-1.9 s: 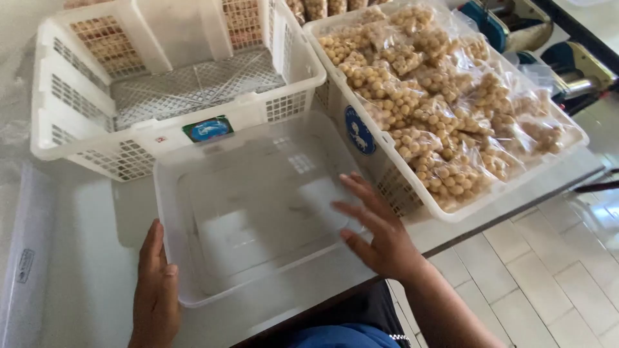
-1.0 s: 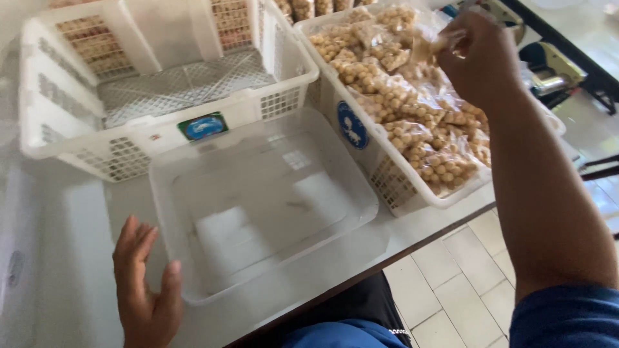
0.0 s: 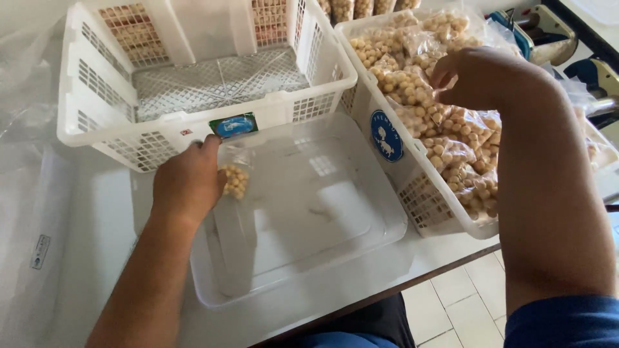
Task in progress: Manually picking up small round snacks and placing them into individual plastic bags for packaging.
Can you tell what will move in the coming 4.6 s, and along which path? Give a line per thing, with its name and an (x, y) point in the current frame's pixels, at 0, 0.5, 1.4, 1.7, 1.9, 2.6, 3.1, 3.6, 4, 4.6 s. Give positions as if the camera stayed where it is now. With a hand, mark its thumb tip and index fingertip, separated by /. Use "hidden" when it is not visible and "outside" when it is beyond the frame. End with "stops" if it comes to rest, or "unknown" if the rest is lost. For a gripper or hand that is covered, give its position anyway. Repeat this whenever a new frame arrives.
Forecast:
small clear bag of round snacks: (233, 180) (230, 178) (218, 189) (216, 190) hidden hidden hidden hidden hidden hidden
small clear bag of round snacks: hidden (431, 96) (292, 198) (249, 184) (239, 181) (250, 166) (250, 168) (250, 166) (247, 168) (246, 171)
small clear bag of round snacks: hidden hidden hidden hidden hidden hidden (420, 116) (291, 213) (297, 200) (264, 159)
left hand: (215, 174)/(214, 147) (224, 183)/(234, 169) (220, 174)/(219, 166) (211, 172)/(213, 166) (220, 182)/(226, 178) (238, 187)/(258, 173) (240, 189)/(257, 171) (240, 187)/(254, 170) (234, 187)/(250, 169) (234, 181)/(249, 168)
right hand: (440, 96)/(434, 88) (443, 100)/(451, 92) (307, 208)/(294, 202) (273, 190)/(259, 183) (273, 194)/(258, 179) (452, 129)/(468, 100) (461, 93)/(451, 88) (332, 187)/(322, 176) (300, 206)/(295, 185) (284, 176)/(275, 160)

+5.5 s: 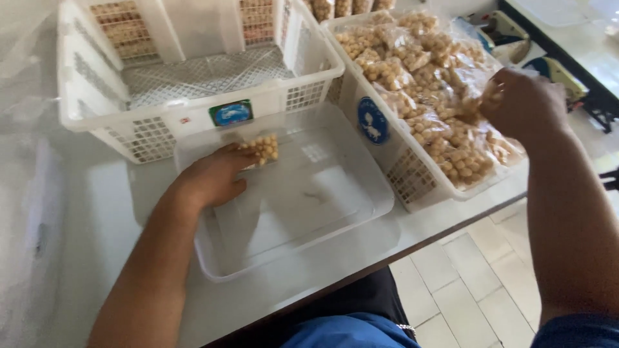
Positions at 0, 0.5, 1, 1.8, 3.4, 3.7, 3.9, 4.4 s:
small clear bag of round snacks: (479, 104) (315, 173) (288, 142) stops
small clear bag of round snacks: hidden hidden hidden hidden (423, 125) (424, 126) (423, 126) (441, 95)
right hand: (488, 95)/(491, 87) (315, 163)/(306, 162) (308, 145)/(305, 147) (420, 120)/(419, 104) (428, 134)/(420, 116) (415, 148)/(417, 113) (425, 128)/(418, 111) (447, 85)/(454, 90)

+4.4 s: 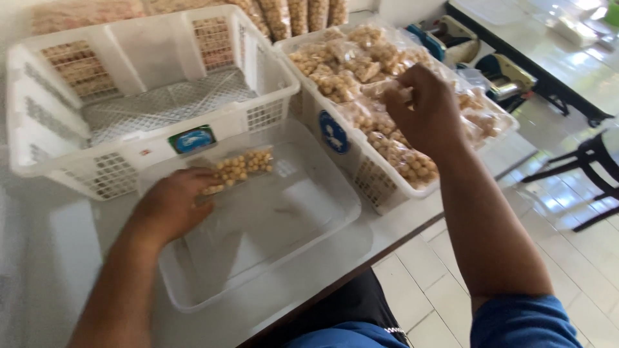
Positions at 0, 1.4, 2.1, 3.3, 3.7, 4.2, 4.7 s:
small clear bag of round snacks: (387, 100) (279, 153) stops
small clear bag of round snacks: hidden hidden hidden (413, 92) (374, 79) (239, 191) (197, 231)
left hand: (210, 204)/(218, 178) (197, 191)/(208, 187) (196, 194)/(207, 192) (196, 196)/(207, 189) (194, 194)/(206, 188) (236, 200)/(234, 176) (186, 224)/(188, 223)
right hand: (390, 90)/(397, 94) (291, 186)/(268, 167) (398, 118)/(398, 102) (425, 70)/(424, 72) (383, 59)/(389, 63) (251, 161)/(241, 159) (392, 108)/(391, 96)

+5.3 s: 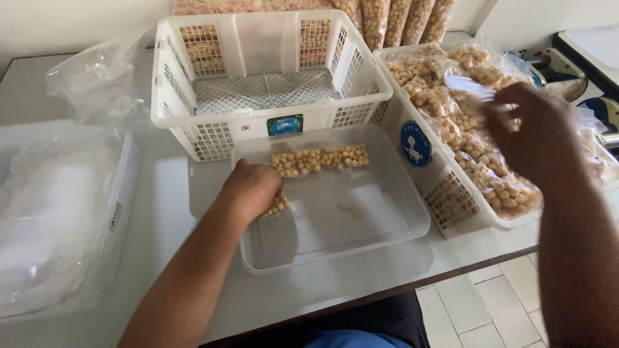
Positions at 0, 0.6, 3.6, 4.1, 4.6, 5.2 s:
small clear bag of round snacks: (474, 104) (291, 188) (299, 190) stops
small clear bag of round snacks: hidden hidden (442, 118) (461, 89) (351, 174) (321, 176)
left hand: (259, 194)/(268, 205) (279, 186)/(281, 186) unknown
right hand: (486, 112)/(491, 106) (305, 206)/(296, 190) (458, 125)/(451, 117) (470, 93)/(471, 90) (364, 175)/(362, 164) (343, 179)/(332, 145)

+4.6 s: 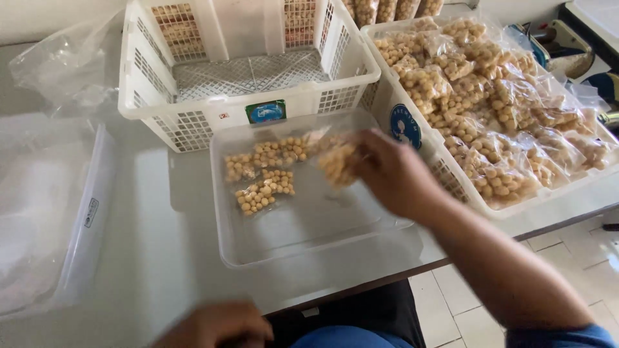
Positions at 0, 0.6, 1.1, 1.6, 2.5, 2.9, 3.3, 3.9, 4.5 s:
small clear bag of round snacks: (338, 163) (309, 165) (306, 174) stops
small clear bag of round snacks: hidden hidden hidden (508, 104) (353, 119) (336, 145) (332, 180) (331, 172) (331, 172)
small clear bag of round snacks: hidden hidden hidden (506, 117) (352, 153) (291, 169) (274, 161) (331, 152) (362, 159)
left hand: (269, 347)/(272, 341) (296, 199)/(301, 187) (290, 192)/(301, 166) (263, 170)/(268, 156) (333, 196)/(333, 188) (294, 177)/(288, 164) (278, 168)/(271, 158) (284, 190)/(283, 161) (274, 178)/(274, 167)
right hand: (352, 164)/(350, 153) (332, 168)/(321, 132) (438, 110)/(430, 91) (497, 114)/(520, 87) (369, 142)/(365, 126) (347, 154)/(350, 147) (334, 190)/(331, 171) (345, 155)/(343, 134) (338, 196)/(326, 177)

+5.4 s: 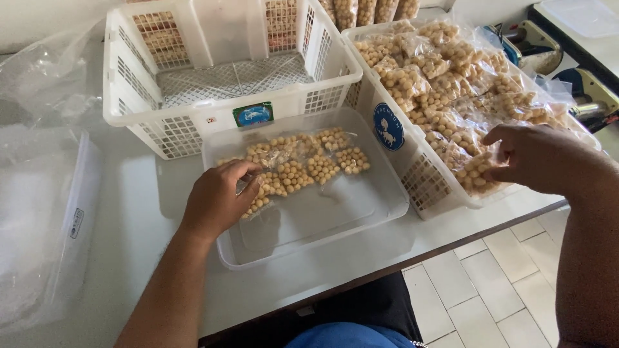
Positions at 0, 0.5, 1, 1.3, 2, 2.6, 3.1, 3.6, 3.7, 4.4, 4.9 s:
small clear bag of round snacks: (478, 172) (466, 160) (479, 169) (449, 126) (249, 214) (252, 225) (254, 226) (246, 225) stops
small clear bag of round snacks: hidden (454, 151) (487, 175) (460, 137) (292, 208) (272, 214) stops
left hand: (259, 181)/(259, 169) (259, 181)/(259, 172) (258, 181)/(259, 169) (262, 177)/(259, 167) (241, 206)/(252, 192) (261, 210)/(264, 204) (269, 203)/(277, 191) (261, 194)/(266, 184) (262, 195)/(267, 184) (258, 191)/(263, 184) (258, 192)/(265, 184)
right hand: (489, 175)/(485, 146) (461, 162)/(438, 132) (477, 150)/(474, 157) (473, 104)/(467, 102) (280, 193)/(281, 192) (295, 218)/(275, 214) (451, 137)/(438, 123) (468, 144)/(483, 138) (470, 135)/(473, 124) (443, 131)/(451, 129) (438, 142)/(443, 105)

